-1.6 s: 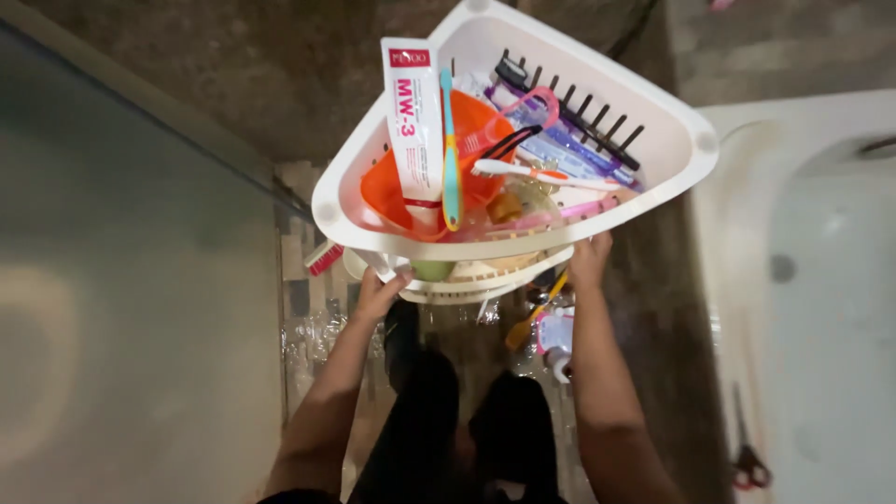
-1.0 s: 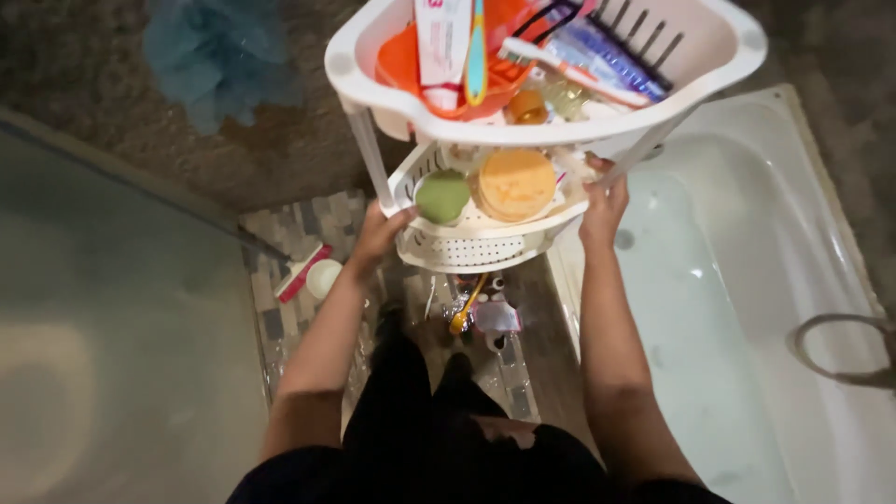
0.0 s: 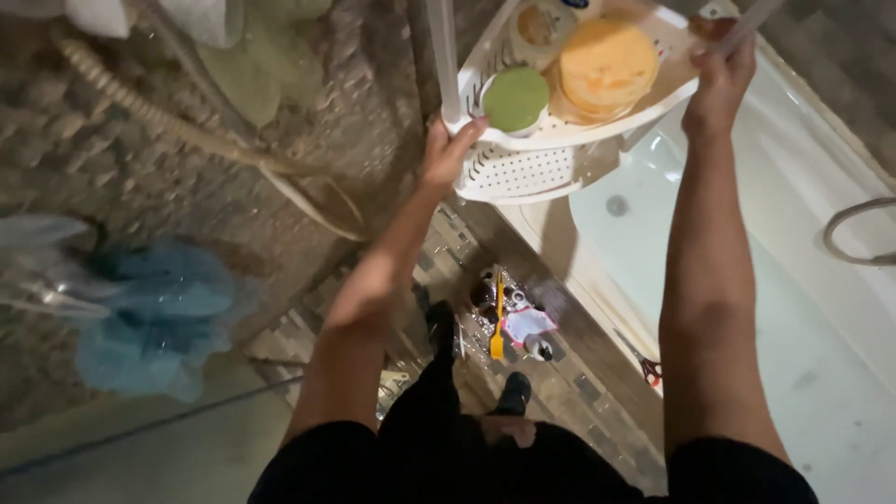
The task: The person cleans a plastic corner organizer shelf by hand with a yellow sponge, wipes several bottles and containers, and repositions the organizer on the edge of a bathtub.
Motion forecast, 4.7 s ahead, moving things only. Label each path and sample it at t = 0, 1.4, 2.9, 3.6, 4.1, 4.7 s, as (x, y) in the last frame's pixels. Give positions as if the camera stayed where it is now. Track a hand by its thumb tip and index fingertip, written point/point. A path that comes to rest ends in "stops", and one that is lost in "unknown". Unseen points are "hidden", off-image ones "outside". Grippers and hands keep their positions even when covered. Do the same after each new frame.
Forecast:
white plastic tiered corner organizer: (560, 91) (557, 60) (535, 98) (518, 120) stops
yellow sponge with green scouring side: hidden (633, 119) (505, 133) (483, 138) (542, 133) (532, 118)
left hand: (482, 121)/(478, 112) (505, 98)/(484, 70) (470, 85)/(481, 68) (455, 103)/(481, 106) (486, 112)/(486, 92) (498, 123)/(482, 106)
right hand: (702, 56)/(714, 23) (638, 125)/(665, 114) (502, 148)/(498, 139) (483, 146)/(475, 138) (529, 140)/(533, 131) (547, 118)/(541, 107)

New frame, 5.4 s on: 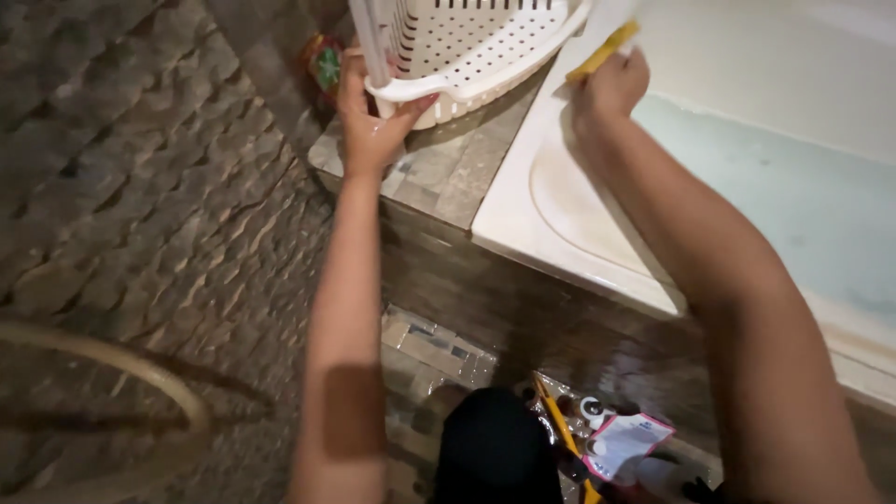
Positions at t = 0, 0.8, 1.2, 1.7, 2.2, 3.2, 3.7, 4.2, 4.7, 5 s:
white plastic tiered corner organizer: (469, 53) (481, 44) (488, 47) (479, 38) (480, 40) (485, 45) (462, 38) (460, 32) (483, 17) (489, 27)
yellow sponge with green scouring side: (603, 52) (502, 107) (572, 100) (622, 80) (547, 60) (515, 130) (566, 79) (622, 22) outside (589, 35)
left hand: (436, 94)/(391, 65) (436, 90)/(387, 49) (420, 94)/(346, 52) (519, 65)/(514, 61) (544, 63)/(521, 65) (549, 66)/(526, 67) (530, 67)/(524, 66) (518, 66)/(521, 68) stops
right hand: (601, 44)/(596, 34) (512, 112)/(495, 102) (586, 114)/(589, 76) (638, 63)/(638, 68) (577, 32)/(581, 13) (542, 100)/(536, 81) unknown

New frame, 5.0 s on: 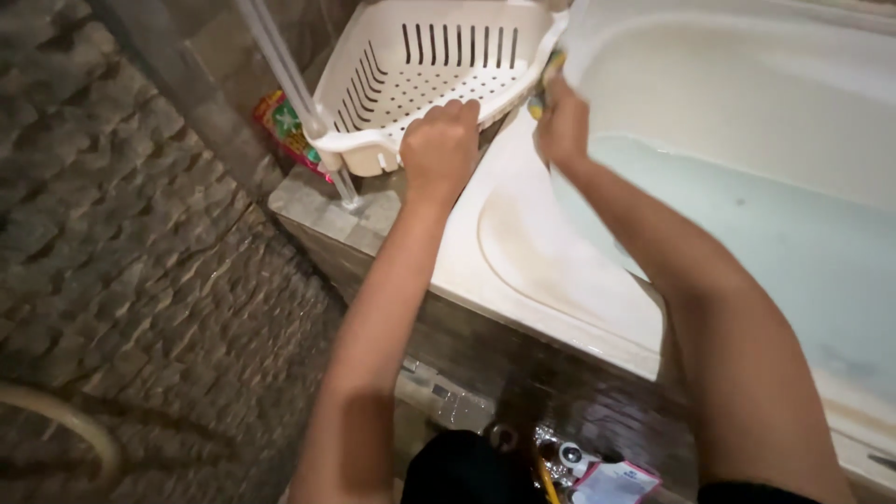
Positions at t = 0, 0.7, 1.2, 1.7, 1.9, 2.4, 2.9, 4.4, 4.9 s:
white plastic tiered corner organizer: (427, 84) (425, 86) (402, 102) (379, 34) stops
yellow sponge with green scouring side: (546, 84) (493, 121) (490, 130) (477, 171) (394, 356) outside outside outside outside
cream plastic water dipper: hidden hidden hidden hidden outside outside outside outside (624, 128)
left hand: (465, 119)/(467, 122) (476, 140)/(469, 116) (477, 159)/(473, 92) (471, 224)/(498, 176) (403, 391)/(391, 345) outside outside outside/(406, 471) outside
right hand: (560, 80)/(557, 55) (503, 128)/(498, 93) (502, 148)/(483, 120) (492, 227)/(486, 187) (428, 366)/(402, 333) outside outside (517, 102)/(524, 104) (588, 190)/(593, 194)

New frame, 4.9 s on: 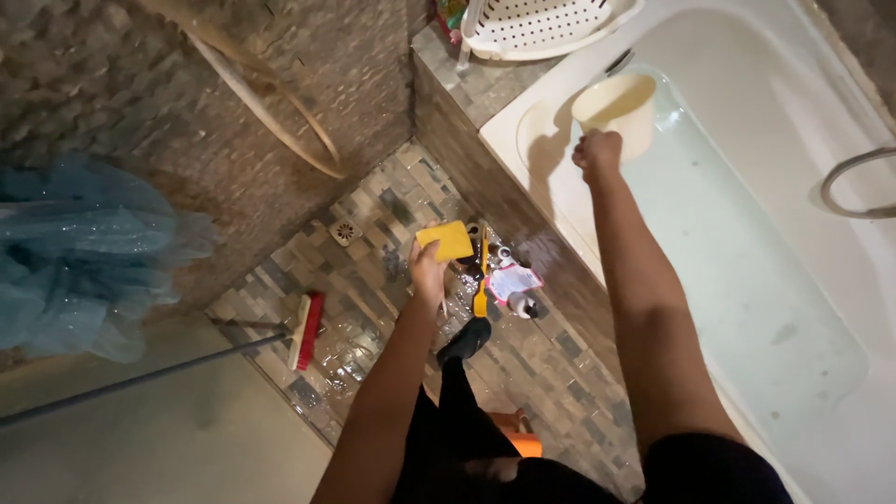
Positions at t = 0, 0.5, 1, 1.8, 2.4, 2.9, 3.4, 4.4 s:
yellow sponge with green scouring side: (444, 242) (441, 249) (439, 248) (443, 273) (457, 303) (469, 299) (462, 298) (492, 258)
cream plastic water dipper: (616, 115) (603, 73) (617, 66) (634, 177) hidden hidden hidden (634, 152)
white pump bottle: (522, 305) (522, 305) (522, 305) (522, 305) (522, 305) (522, 305) (518, 301) (580, 82)
left hand: (435, 241)/(434, 224) (432, 248)/(430, 231) (431, 249)/(429, 232) (441, 283)/(437, 270) (445, 287)/(452, 287) (460, 288)/(465, 287) (455, 287)/(458, 285) (478, 243)/(487, 237)
right hand: (589, 130)/(589, 134) (578, 115)/(580, 114) (572, 107)/(578, 107) (623, 198)/(616, 202) (579, 303)/(571, 300) (522, 318)/(538, 318) (536, 313)/(539, 316) (625, 110)/(629, 110)

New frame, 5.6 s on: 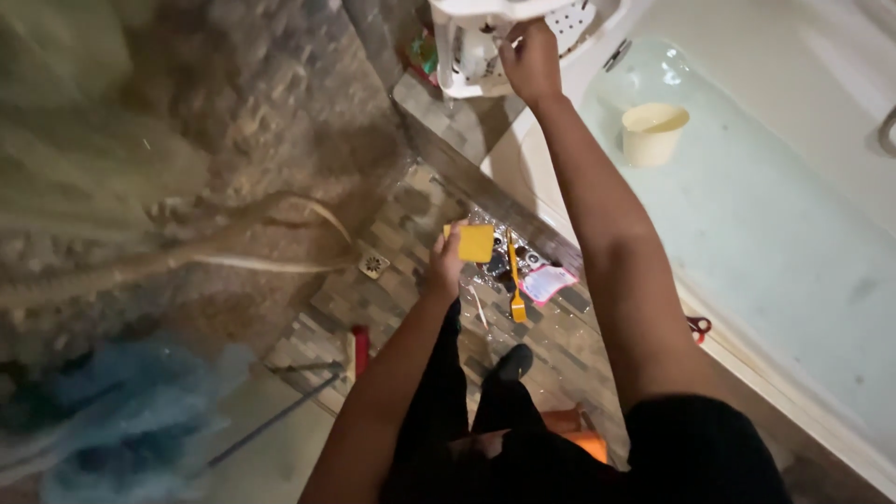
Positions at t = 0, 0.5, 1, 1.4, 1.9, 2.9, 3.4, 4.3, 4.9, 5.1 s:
yellow sponge with green scouring side: (470, 242) (482, 308) (479, 291) (481, 259) (476, 233) (518, 134) (516, 132) (501, 230) (498, 253) (489, 246)
tall black bottle: (510, 283) (510, 283) (510, 283) (512, 279) (537, 280) (540, 20) (520, 24) hidden hidden hidden
left hand: (452, 230)/(466, 225) (467, 303)/(471, 295) (469, 289)/(472, 285) (469, 258)/(473, 255) (461, 243)/(468, 232) (511, 140)/(508, 126) (508, 137)/(506, 124) (492, 238)/(496, 232) (491, 254)/(494, 251) (483, 251)/(487, 247)
right hand: (505, 44)/(508, 39) (545, 268)/(538, 257) (521, 291)/(524, 279) (506, 283)/(512, 272) (537, 281)/(542, 268) (538, 9)/outside (524, 28)/outside (535, 263)/(540, 259) (526, 261)/(537, 250) (526, 266)/(534, 251)

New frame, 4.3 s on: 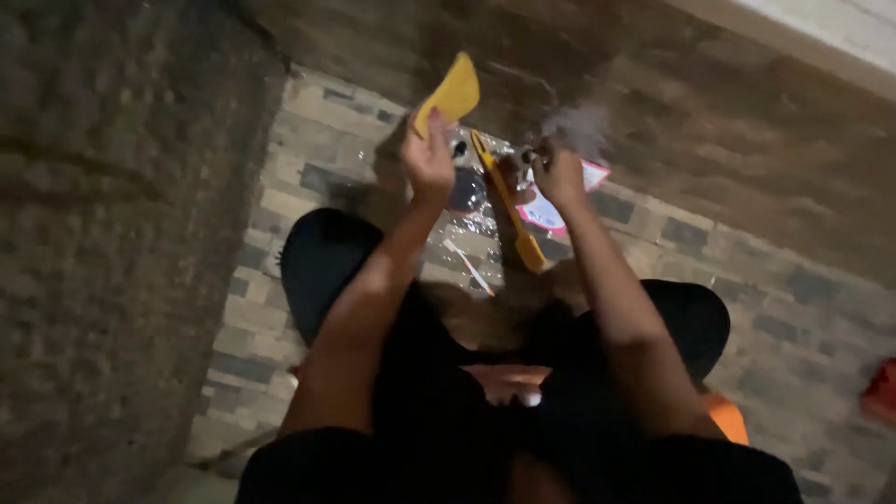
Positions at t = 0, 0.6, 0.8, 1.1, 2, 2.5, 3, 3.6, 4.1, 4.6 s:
yellow sponge with green scouring side: (448, 95) (458, 149) (434, 135) (466, 116) outside outside outside outside outside (398, 52)
pink bottle with white shoulder and black cap: (533, 160) (527, 156) (530, 147) (526, 162) outside outside outside outside hidden hidden
left hand: (434, 116)/(439, 104) (444, 154)/(450, 151) (425, 149)/(433, 142) (448, 133)/(465, 123) outside outside outside outside outside (413, 38)/(406, 25)
right hand: (533, 158)/(538, 148) (515, 165)/(527, 141) (520, 166)/(524, 132) (538, 174)/(538, 127) outside outside outside outside unknown

